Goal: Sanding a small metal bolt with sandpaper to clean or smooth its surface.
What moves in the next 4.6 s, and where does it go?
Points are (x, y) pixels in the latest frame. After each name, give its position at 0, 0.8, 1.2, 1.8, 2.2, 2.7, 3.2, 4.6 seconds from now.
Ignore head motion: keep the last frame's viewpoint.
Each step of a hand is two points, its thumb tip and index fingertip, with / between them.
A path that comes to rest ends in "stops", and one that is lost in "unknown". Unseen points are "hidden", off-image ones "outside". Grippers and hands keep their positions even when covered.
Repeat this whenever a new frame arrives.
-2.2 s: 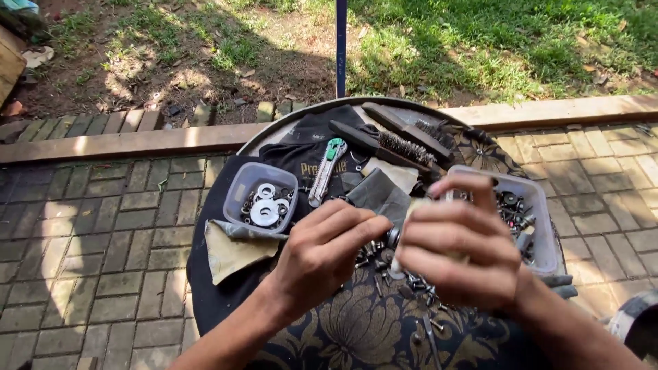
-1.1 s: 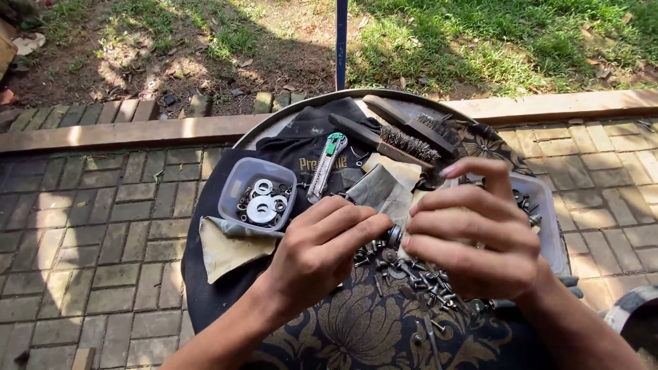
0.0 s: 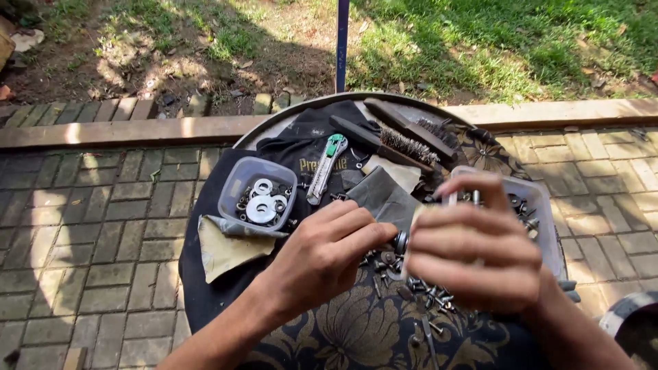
metal bolt with washer: (399, 242) (398, 238) (401, 244) (399, 243) (390, 221) (382, 218) (384, 225) (389, 228)
folded yellow sandpaper piece: (424, 224) (433, 200) (426, 226) (429, 233) (440, 175) (418, 206) (427, 203) (432, 206)
left hand: (370, 228)/(391, 229) (376, 232)/(392, 229) (372, 231)/(393, 232) (372, 231)/(392, 232) (376, 229)/(389, 216) (389, 230)/(385, 227) (389, 236)/(385, 236) (392, 241)/(389, 240)
right hand: (431, 258)/(411, 256) (420, 242)/(403, 244) (418, 258)/(407, 261) (425, 265)/(408, 267) (455, 182)/(441, 188) (419, 229)/(401, 229) (416, 246)/(395, 241) (407, 248)/(399, 249)

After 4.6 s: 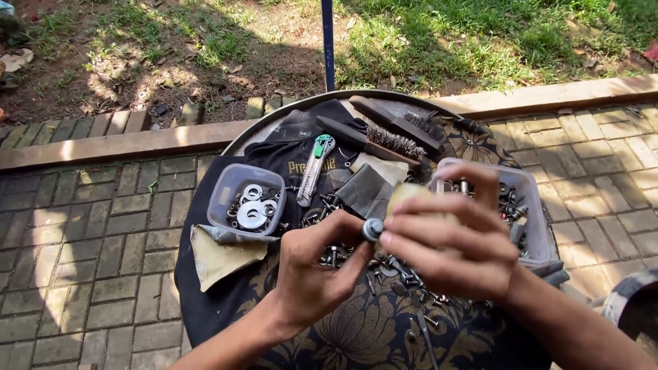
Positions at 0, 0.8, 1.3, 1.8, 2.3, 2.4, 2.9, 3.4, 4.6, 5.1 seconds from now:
metal bolt with washer: (372, 229) (374, 231) (371, 226) (374, 233) (377, 230) (376, 230) (374, 229) (368, 220) stops
folded yellow sandpaper piece: (409, 206) (413, 218) (414, 217) (415, 219) (417, 223) (416, 204) (408, 206) (409, 203) (391, 245) (387, 261)
left hand: (377, 243)/(373, 242) (375, 239)/(374, 235) (367, 234)/(368, 233) (371, 240)/(375, 233) (368, 242)/(378, 227) (370, 242)/(380, 227) (361, 241)/(378, 225) (360, 231)/(381, 230) (365, 233)/(372, 228) (367, 235)/(376, 236)
right hand: (388, 249)/(381, 251) (410, 249)/(388, 247) (385, 244)/(378, 252) (388, 250)/(381, 253) (385, 249)/(381, 256) (389, 238)/(383, 245) (388, 247)/(382, 253) (409, 205)/(412, 188) (392, 252)/(377, 243) (385, 260)/(373, 249)

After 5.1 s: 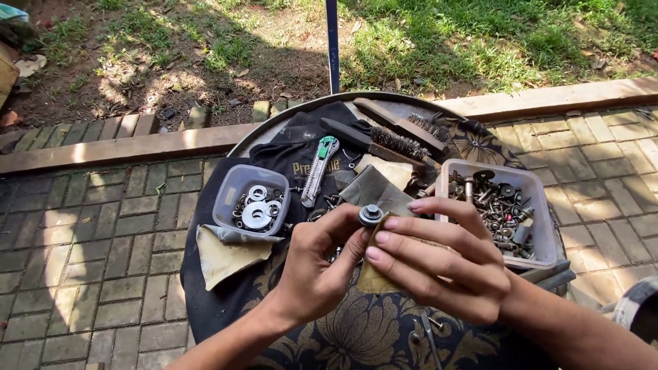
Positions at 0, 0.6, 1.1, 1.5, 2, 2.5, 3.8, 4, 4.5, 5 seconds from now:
metal bolt with washer: (370, 215) (373, 221) (374, 228) (377, 230) (378, 233) (381, 232) (377, 229) (379, 229) (383, 245) (384, 252)
folded yellow sandpaper piece: (389, 259) (405, 257) (405, 269) (407, 256) (404, 253) (406, 245) (406, 243) (409, 236) (415, 253) (412, 272)
left hand: (370, 233)/(378, 235) (358, 235)/(377, 227) (359, 237)/(377, 226) (365, 233)/(380, 229) (363, 235)/(379, 232) (364, 240)/(379, 230) (372, 239)/(379, 228) (365, 242)/(383, 234) (376, 249)/(379, 270) (377, 256)/(377, 275)
right hand: (387, 258)/(375, 246) (388, 250)/(387, 250) (385, 259)/(382, 266) (387, 252)/(382, 256) (387, 249)/(384, 259) (389, 246)/(387, 257) (391, 250)/(391, 259) (393, 245)/(393, 254) (398, 274)/(403, 273) (405, 276)/(404, 292)

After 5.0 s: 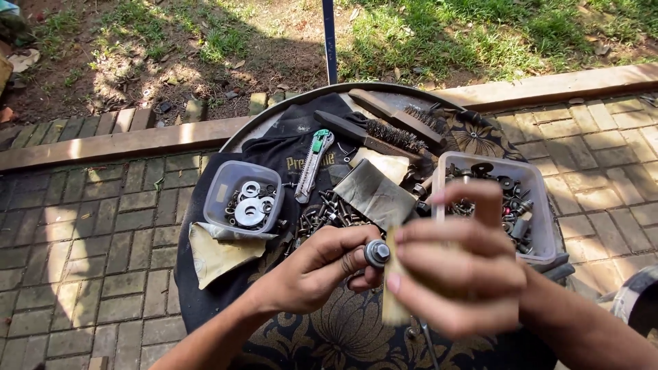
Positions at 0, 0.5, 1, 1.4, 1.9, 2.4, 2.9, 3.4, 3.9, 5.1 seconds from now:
metal bolt with washer: (377, 253) (371, 231) (366, 231) (367, 229) (374, 228) (374, 252) (373, 234) (381, 221) (376, 220) (383, 204)
folded yellow sandpaper piece: (405, 275) (392, 259) (387, 262) (395, 238) (405, 238) (405, 265) (411, 218) (411, 204) (424, 201) (434, 227)
left hand: (369, 257)/(371, 276) (375, 243)/(367, 240) (367, 241)/(358, 235) (366, 237)/(359, 231) (362, 240)/(379, 239) (365, 255)/(361, 279) (370, 244)/(376, 245) (374, 236)/(376, 211) (371, 234)/(369, 214) (388, 213)/(383, 196)
right hand: (397, 280)/(397, 296) (382, 250)/(381, 273) (377, 255)/(375, 275) (374, 255)/(378, 257) (379, 269)/(386, 259) (388, 307)/(392, 288) (406, 234)/(391, 229) (411, 211)/(404, 201) (409, 203)/(408, 196) (436, 256)/(431, 224)

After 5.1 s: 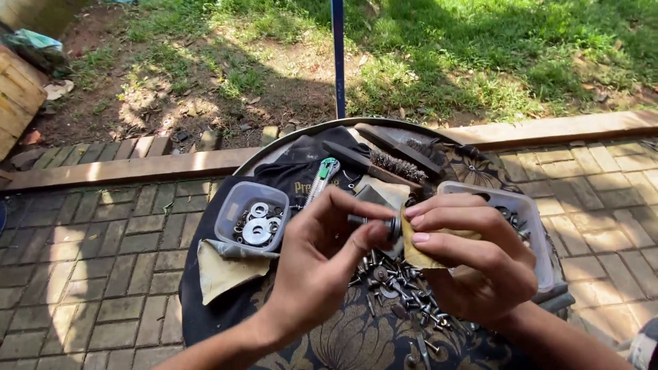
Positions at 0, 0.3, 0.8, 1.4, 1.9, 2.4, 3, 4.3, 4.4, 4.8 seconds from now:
metal bolt with washer: (378, 223) (357, 214) (365, 245) (362, 243) (360, 244) (363, 245) (359, 236) (358, 221) (363, 226) (365, 234)
folded yellow sandpaper piece: (424, 243) (420, 224) (401, 251) (398, 249) (397, 249) (393, 250) (415, 209) (395, 213) (395, 215) (405, 236)
left hand: (383, 230)/(379, 216) (363, 224)/(361, 207) (366, 244)/(369, 238) (362, 242)/(364, 237) (361, 243)/(365, 238) (364, 243)/(366, 238) (357, 234)/(360, 229) (367, 228)/(367, 216) (370, 231)/(371, 218) (371, 239)/(378, 226)
right hand: (426, 268)/(421, 240) (426, 249)/(417, 225) (397, 270)/(390, 260) (386, 267)/(383, 261) (388, 264)/(382, 260) (385, 265)/(378, 259) (410, 216)/(420, 211) (405, 219)/(411, 213) (408, 219)/(415, 213) (396, 244)/(403, 232)

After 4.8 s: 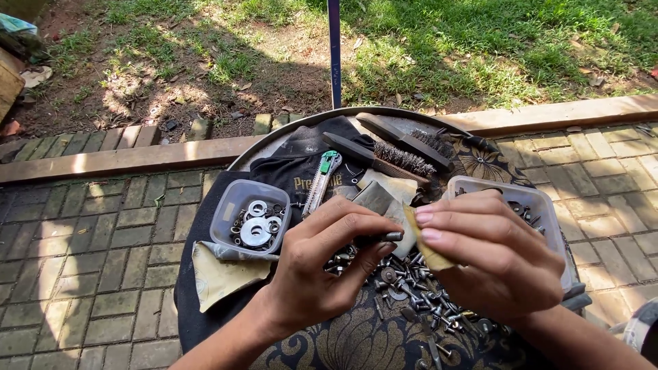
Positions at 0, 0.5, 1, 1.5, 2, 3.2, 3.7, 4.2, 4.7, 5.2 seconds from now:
folded yellow sandpaper piece: (428, 241) (415, 250) (417, 240) (415, 240) (413, 249) (403, 233) (394, 245) (390, 257) stops
right hand: (418, 249)/(426, 236) (420, 275)/(403, 254) (413, 258)/(399, 248) (413, 260)/(400, 248) (409, 266)/(396, 258) (402, 238)/(392, 230) (397, 260)/(386, 239) (401, 270)/(383, 244) (411, 284)/(384, 252) (415, 288)/(387, 256)

